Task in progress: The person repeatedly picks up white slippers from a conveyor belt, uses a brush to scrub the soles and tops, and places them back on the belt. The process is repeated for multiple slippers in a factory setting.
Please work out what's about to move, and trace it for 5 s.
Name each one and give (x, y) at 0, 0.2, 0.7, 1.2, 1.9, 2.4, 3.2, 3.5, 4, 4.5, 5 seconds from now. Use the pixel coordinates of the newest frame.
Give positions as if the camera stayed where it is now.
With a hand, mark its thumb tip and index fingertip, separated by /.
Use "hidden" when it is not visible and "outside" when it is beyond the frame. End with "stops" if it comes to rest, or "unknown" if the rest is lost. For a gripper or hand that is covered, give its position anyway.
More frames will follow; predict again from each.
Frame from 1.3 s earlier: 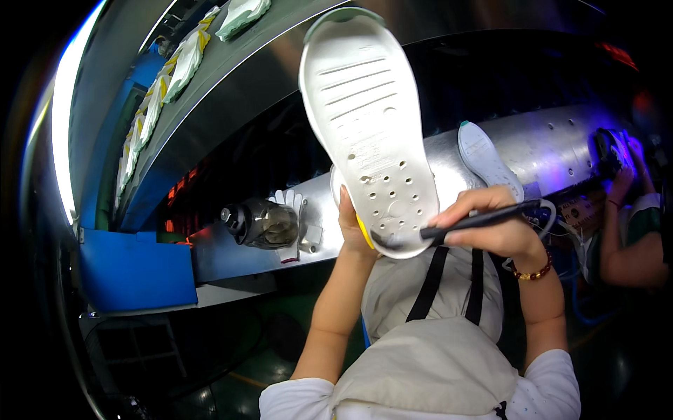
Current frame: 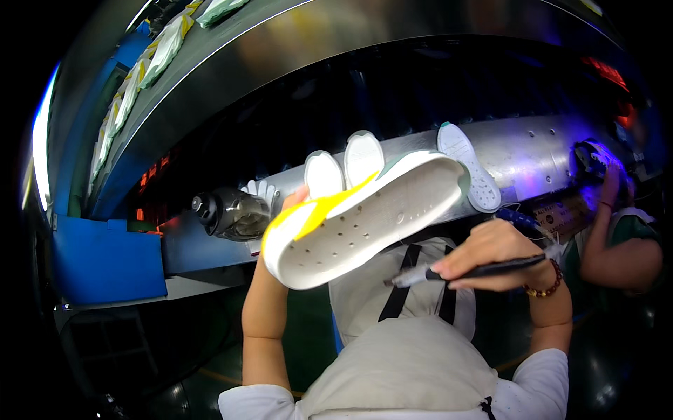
white shoe sole with yellow and green trim: (363, 218) (362, 200) (366, 206) (367, 198) (347, 176) (328, 161) (356, 116) (394, 119) (430, 186) (413, 209) (403, 196)
black-handled brush with hose: (473, 271) (445, 221) (439, 279) (440, 207) (451, 210) (464, 226) (445, 203) (448, 208) (481, 241) (497, 260) (498, 252)
left hand: (279, 183)/(333, 174) (312, 175)/(370, 152) (316, 181)/(375, 160) (306, 186)/(356, 146) (276, 178)/(332, 134) (256, 163)/(312, 113) (313, 170)/(355, 139) (322, 176)/(361, 146) (372, 164)/(410, 172) (375, 177)/(392, 192) (331, 180)/(365, 186)
right hand: (457, 285)/(447, 276) (440, 234)/(436, 216) (420, 276)/(416, 267) (425, 237)/(418, 218) (431, 228)/(427, 210) (450, 247)/(442, 230) (444, 225)/(440, 206) (442, 225)/(438, 209) (462, 270)/(456, 260) (480, 259)/(468, 259) (487, 250)/(482, 250)

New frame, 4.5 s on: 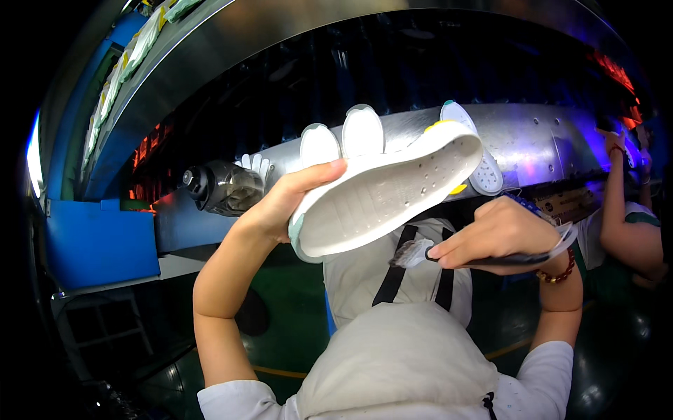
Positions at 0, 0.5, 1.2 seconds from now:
white shoe sole with yellow and green trim: (387, 194) (375, 180) (373, 167)
black-handled brush with hose: (478, 257) (480, 249) (498, 184)
left hand: (343, 158)/(368, 174) (296, 161)/(335, 168) (285, 181)/(328, 175)
right hand: (460, 254)/(446, 253) (468, 245)/(462, 245) (488, 205)/(483, 189)

